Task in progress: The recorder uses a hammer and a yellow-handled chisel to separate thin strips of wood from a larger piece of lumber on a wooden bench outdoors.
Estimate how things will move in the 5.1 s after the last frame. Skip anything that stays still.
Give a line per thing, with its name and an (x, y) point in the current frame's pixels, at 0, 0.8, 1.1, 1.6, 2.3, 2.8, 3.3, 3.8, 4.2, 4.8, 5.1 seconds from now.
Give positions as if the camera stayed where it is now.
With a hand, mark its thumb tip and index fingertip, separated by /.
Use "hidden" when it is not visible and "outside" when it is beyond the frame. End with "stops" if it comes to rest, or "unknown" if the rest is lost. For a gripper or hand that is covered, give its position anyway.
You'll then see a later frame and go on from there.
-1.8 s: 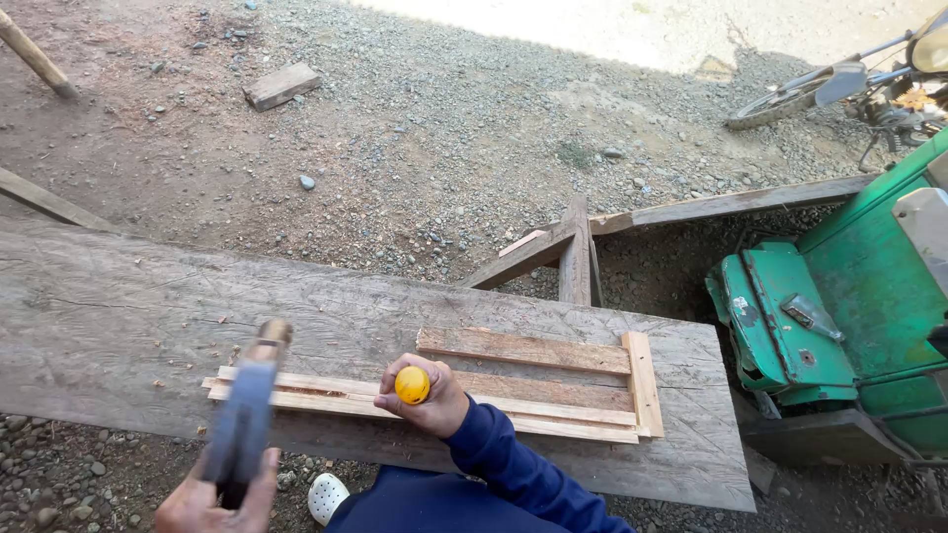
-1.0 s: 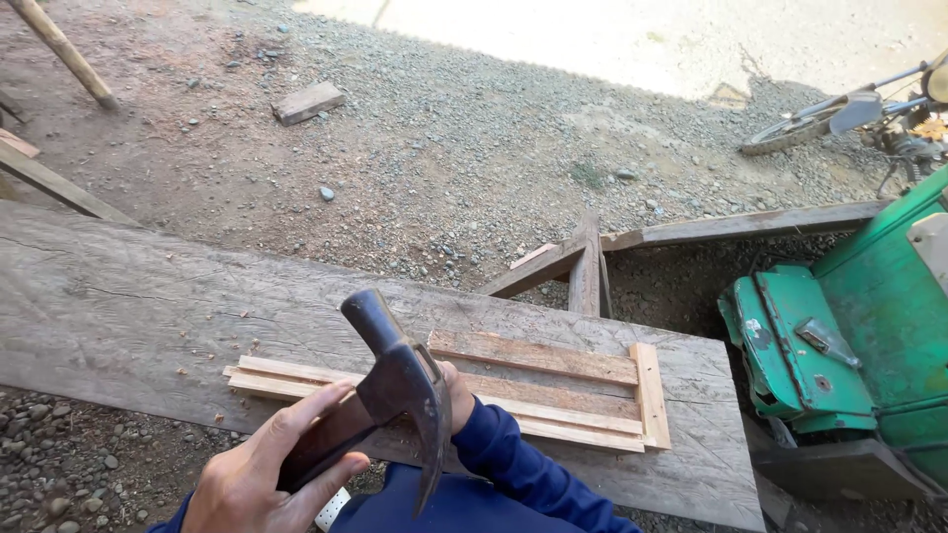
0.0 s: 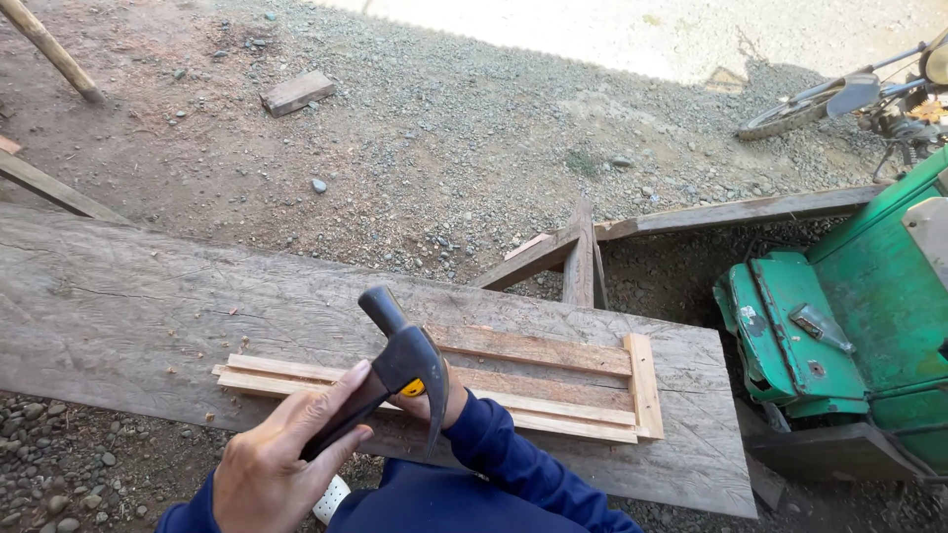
claw hammer with dark handle: (373, 385) (356, 316) (338, 311) (370, 351) (340, 340) (324, 341) (315, 356) (317, 357) (320, 357) (324, 347) (318, 303)
yellow-handled chisel: (413, 388) (406, 328) (399, 326) (382, 326) (399, 354) (444, 330) (506, 337) (494, 337) (493, 337) (478, 336) (459, 344)
left hand: (365, 438)/(356, 362) (356, 370)/(348, 302) (334, 360)/(324, 290) (339, 395)/(362, 337) (320, 389)/(332, 325) (313, 399)/(299, 319) (306, 410)/(300, 350) (309, 411)/(303, 350) (312, 411)/(305, 352) (312, 401)/(306, 340) (305, 366)/(285, 276)
right hand: (386, 396)/(389, 370) (385, 360)/(376, 337) (378, 358)/(373, 329) (365, 351)/(360, 335) (366, 376)/(369, 344) (414, 350)/(420, 342) (488, 313)/(500, 324) (476, 314)/(486, 325) (473, 313)/(484, 326) (451, 317)/(467, 326) (426, 338)/(440, 331)

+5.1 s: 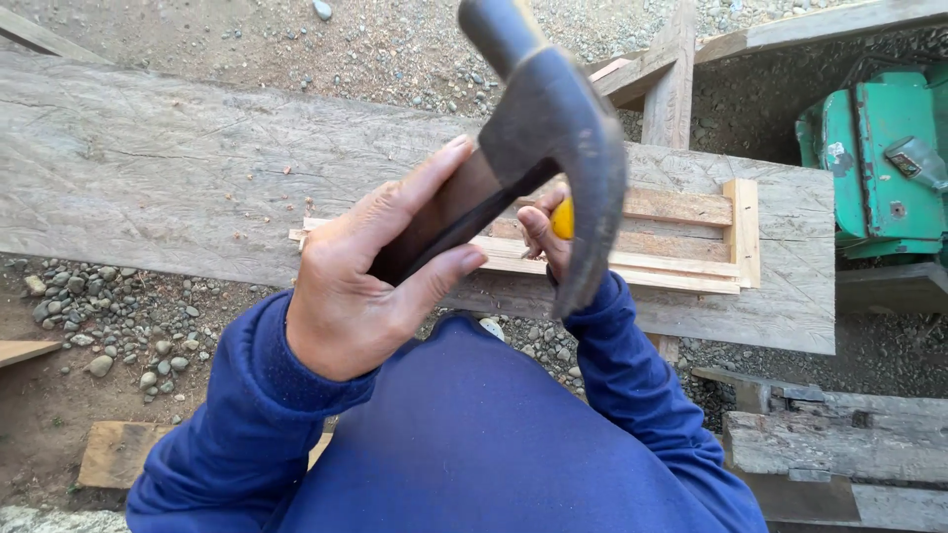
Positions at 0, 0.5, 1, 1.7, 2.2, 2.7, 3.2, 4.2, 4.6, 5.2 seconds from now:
claw hammer with dark handle: (489, 178) (540, 217) (534, 208) (499, 194) (494, 171) (474, 191) (469, 207) (474, 240) (454, 245) (357, 233)
yellow-handled chisel: (563, 221) (558, 239) (558, 232) (539, 225) (538, 215) (521, 225) (519, 229) (517, 238) (511, 237) (442, 239)
left hand: (472, 255)/(451, 143) (502, 286)/(518, 178) (495, 277)/(520, 173) (474, 266)/(479, 149) (472, 249)/(468, 125) (455, 269)/(454, 155) (452, 278)/(452, 176) (467, 291)/(464, 215) (454, 293)/(444, 220) (369, 282)/(340, 219)
right hand: (526, 214)/(539, 207) (516, 222)/(523, 218) (515, 221)/(524, 207) (491, 220)/(500, 195) (495, 215)/(506, 210) (481, 224)/(492, 215) (482, 228)/(497, 210) (484, 232)/(495, 213) (483, 226)/(495, 213) (417, 249)/(427, 225)

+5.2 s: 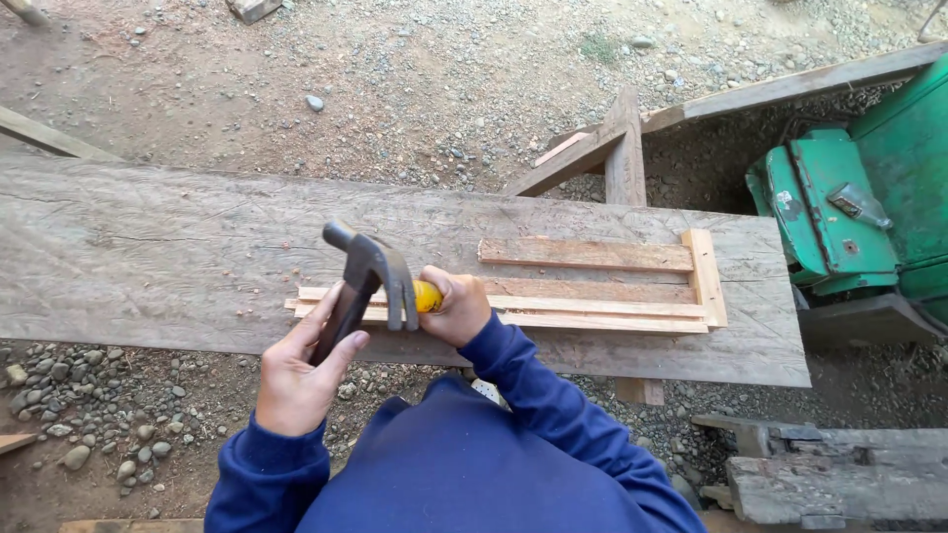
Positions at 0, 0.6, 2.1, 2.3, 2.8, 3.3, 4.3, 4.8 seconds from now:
claw hammer with dark handle: (353, 296) (308, 293) (428, 336) (421, 328) (422, 326) (419, 322) (420, 322) (391, 317)
yellow-handled chisel: (431, 298) (403, 326) hidden (463, 322) (459, 320) (455, 315) (455, 321) (466, 315)
left hand: (364, 341)/(337, 285) (325, 340)/(293, 282) (426, 378)/(417, 311) (421, 375)/(409, 301) (422, 374)/(411, 303) (418, 368)/(407, 300) (425, 368)/(411, 297) (394, 363)/(370, 292)
right hand: (408, 308)/(417, 286) (380, 340)/(380, 318) (452, 320)/(452, 300) (442, 315)/(442, 291) (438, 319)/(443, 287) (434, 320)/(440, 301) (431, 322)/(436, 303) (427, 324)/(435, 310)

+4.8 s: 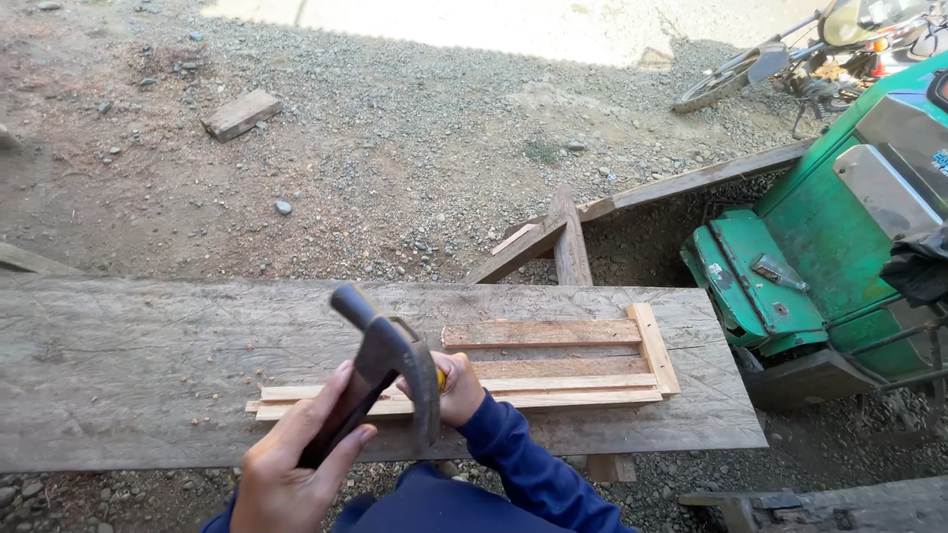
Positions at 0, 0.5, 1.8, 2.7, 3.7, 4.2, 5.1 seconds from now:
claw hammer with dark handle: (364, 385) (382, 393) (335, 383) (388, 405) (368, 396) (350, 454) (308, 417)
yellow-handled chisel: (440, 379) hidden (461, 365) (453, 375) (422, 354) (455, 340) (503, 314)
left hand: (369, 433)/(343, 362) (387, 437)/(371, 372) (344, 437)/(316, 364) (392, 452)/(380, 373) (393, 438)/(360, 386) (383, 477)/(343, 435) (331, 435)/(309, 381)
right hand: (402, 392)/(409, 376) (412, 389)/(414, 375) (427, 369)/(444, 370) (424, 370)/(434, 362) (394, 373)/(402, 354) (426, 348)/(435, 345) (470, 313)/(487, 321)

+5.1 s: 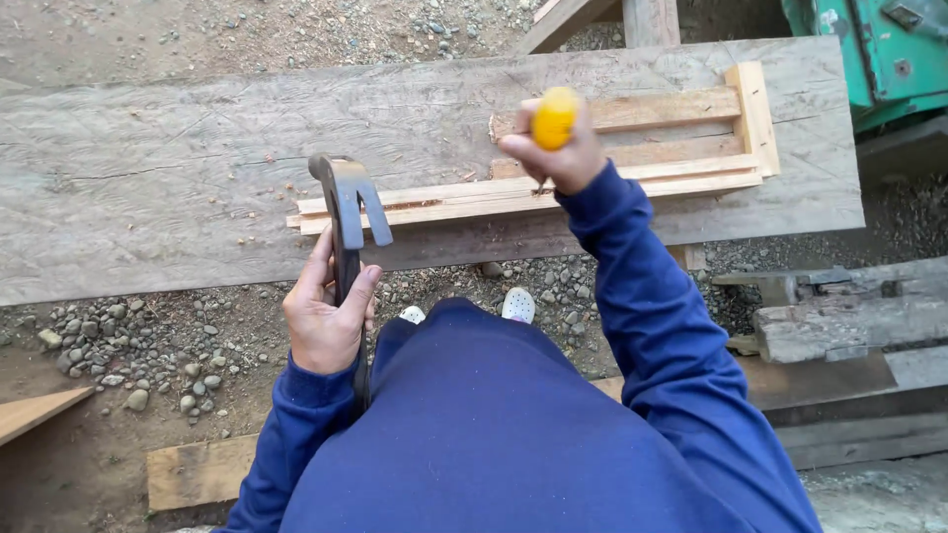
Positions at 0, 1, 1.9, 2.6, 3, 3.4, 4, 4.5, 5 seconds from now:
claw hammer with dark handle: (347, 259) (282, 273) (396, 240) (407, 260) (411, 263) stops
yellow-handled chisel: (551, 133) (586, 121) (643, 152) (624, 165) (640, 173) (752, 142) (706, 171) (656, 169) (642, 151)
left hand: (374, 275)/(339, 222) (314, 280)/(266, 237) (417, 272)/(379, 235) (424, 293)/(390, 255) (424, 294)/(387, 253) (426, 296)/(389, 254) (424, 293)/(391, 274) (422, 291)/(398, 294) (428, 292)/(400, 287)
right hand: (512, 134)/(531, 143) (548, 106)/(569, 106) (653, 119)/(645, 141) (626, 137)/(625, 155) (649, 139)/(646, 159) (754, 105)/(759, 127) (713, 129)/(711, 150) (645, 136)/(652, 151) (621, 124)/(631, 138)

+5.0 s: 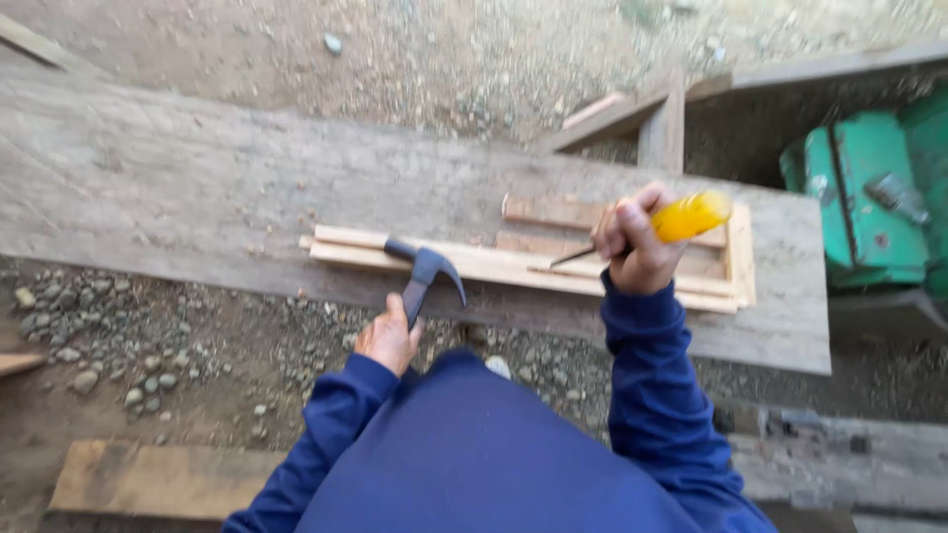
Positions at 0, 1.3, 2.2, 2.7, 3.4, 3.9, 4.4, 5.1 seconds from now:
claw hammer with dark handle: (416, 290) (414, 276) (439, 171) (563, 204) (556, 186) (533, 202) (506, 240) (297, 179)
yellow-handled chisel: (644, 231) (604, 202) (588, 213) (576, 223) (570, 216) (556, 217) (487, 213) (480, 224)
left hand: (421, 321)/(396, 311) (420, 304)/(394, 297) (447, 212)/(432, 184) (544, 251)/(516, 209) (535, 246)/(512, 189) (515, 251)/(501, 198) (489, 269)/(470, 235) (324, 229)/(299, 213)
right hand: (629, 204)/(636, 217) (579, 187)/(589, 198) (546, 202)/(564, 210) (536, 210)/(544, 191) (528, 208)/(534, 201) (515, 211)/(531, 181) (465, 241)/(467, 205) (452, 234)/(462, 218)

